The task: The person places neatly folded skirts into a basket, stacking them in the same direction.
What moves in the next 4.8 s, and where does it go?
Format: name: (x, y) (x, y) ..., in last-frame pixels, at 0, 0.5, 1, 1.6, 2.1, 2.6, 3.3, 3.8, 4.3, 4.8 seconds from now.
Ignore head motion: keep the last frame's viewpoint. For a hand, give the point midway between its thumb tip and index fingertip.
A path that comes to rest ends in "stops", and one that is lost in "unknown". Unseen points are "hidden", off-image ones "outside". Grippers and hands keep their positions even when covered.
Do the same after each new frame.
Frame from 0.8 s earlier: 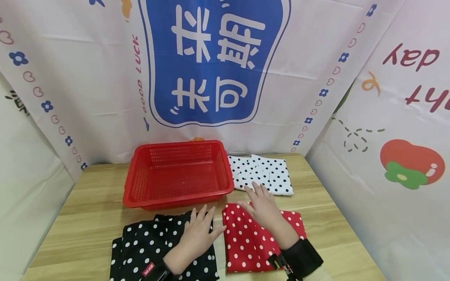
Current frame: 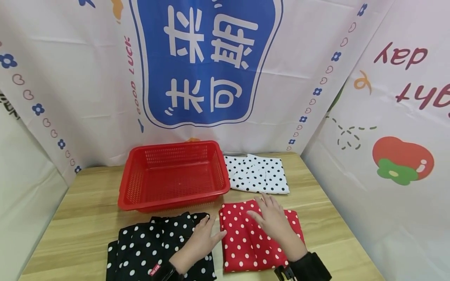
red polka-dot skirt: (259, 237) (259, 237) (259, 237) (259, 237) (259, 237) (261, 237) (276, 227) (265, 202) (245, 192) (223, 184)
left hand: (214, 223) (216, 224) (215, 226) (223, 234) (223, 239) (224, 240) (237, 225) (221, 203) (200, 194) (178, 189)
right hand: (245, 205) (256, 212) (265, 216) (276, 222) (283, 228) (288, 232) (304, 224) (296, 197) (277, 185) (257, 177)

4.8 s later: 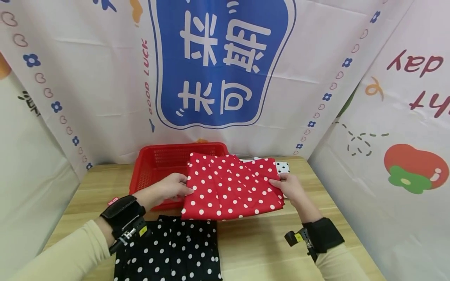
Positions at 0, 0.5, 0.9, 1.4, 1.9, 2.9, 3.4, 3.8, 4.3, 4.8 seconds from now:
red polka-dot skirt: (233, 186) (210, 181) (200, 178) (194, 175) (190, 174) (189, 172) (187, 174) (187, 177) stops
left hand: (188, 189) (166, 184) (157, 182) (152, 180) (148, 178) (151, 174) (152, 177) (153, 179) (150, 179) (159, 174)
right hand: (265, 179) (244, 173) (235, 169) (230, 167) (224, 166) (217, 167) (215, 170) (211, 173) (210, 175) (213, 169)

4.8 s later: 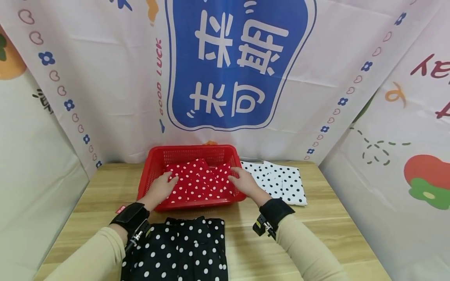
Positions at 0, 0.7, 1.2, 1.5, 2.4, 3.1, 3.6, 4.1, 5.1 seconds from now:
white polka-dot skirt: (272, 182) (272, 182) (272, 182) (272, 182) (272, 182) (272, 182) (273, 181) (275, 186) (277, 195)
left hand: (169, 176) (182, 178) (199, 176) (208, 176) (216, 180) (210, 182) (209, 184) (208, 187) (209, 189)
right hand: (223, 173) (231, 173) (246, 174) (252, 175) (257, 183) (256, 191) (257, 196) (259, 200) (263, 212)

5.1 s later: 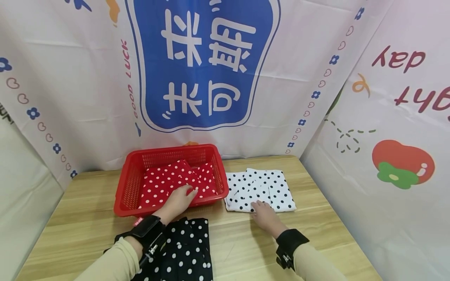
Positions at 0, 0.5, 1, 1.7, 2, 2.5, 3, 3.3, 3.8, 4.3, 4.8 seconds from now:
white polka-dot skirt: (258, 190) (260, 199) (259, 205) (258, 217) (259, 219) (259, 225) stops
left hand: (188, 190) (188, 191) (188, 192) (188, 192) (188, 193) (187, 194) (193, 200) (202, 210) (210, 223) (214, 231) (214, 233)
right hand: (245, 209) (247, 219) (248, 227) (247, 241) (247, 244) (248, 251) (249, 250) (260, 234) (281, 222) (287, 223) (289, 221)

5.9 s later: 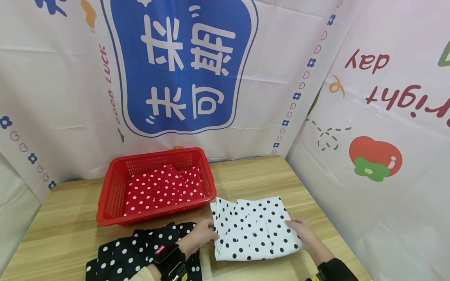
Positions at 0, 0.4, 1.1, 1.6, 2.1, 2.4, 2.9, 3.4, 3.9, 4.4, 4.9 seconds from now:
white polka-dot skirt: (255, 229) (258, 226) (246, 213) (224, 206) (202, 201) (189, 197) (171, 190) (161, 184) (160, 185) (160, 189) (159, 190)
left hand: (213, 232) (216, 228) (199, 216) (175, 212) (151, 209) (139, 205) (121, 198) (115, 190) (117, 190) (117, 194) (121, 192)
right hand: (281, 220) (286, 217) (276, 205) (257, 195) (236, 187) (223, 183) (204, 174) (194, 170) (189, 175) (189, 179) (194, 176)

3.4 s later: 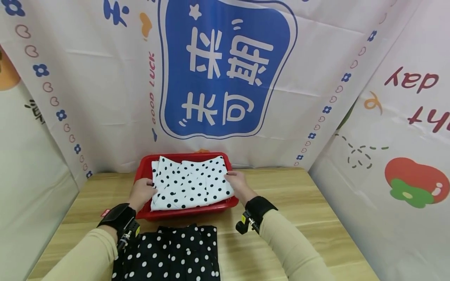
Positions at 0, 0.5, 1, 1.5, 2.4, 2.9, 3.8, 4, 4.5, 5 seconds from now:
left hand: (148, 186) (148, 186) (148, 190) (153, 188) (160, 210) (161, 221) (154, 237) (153, 241) (146, 253) (135, 264)
right hand: (220, 174) (215, 179) (215, 182) (220, 180) (214, 192) (211, 200) (206, 211) (205, 212) (198, 229) (193, 245)

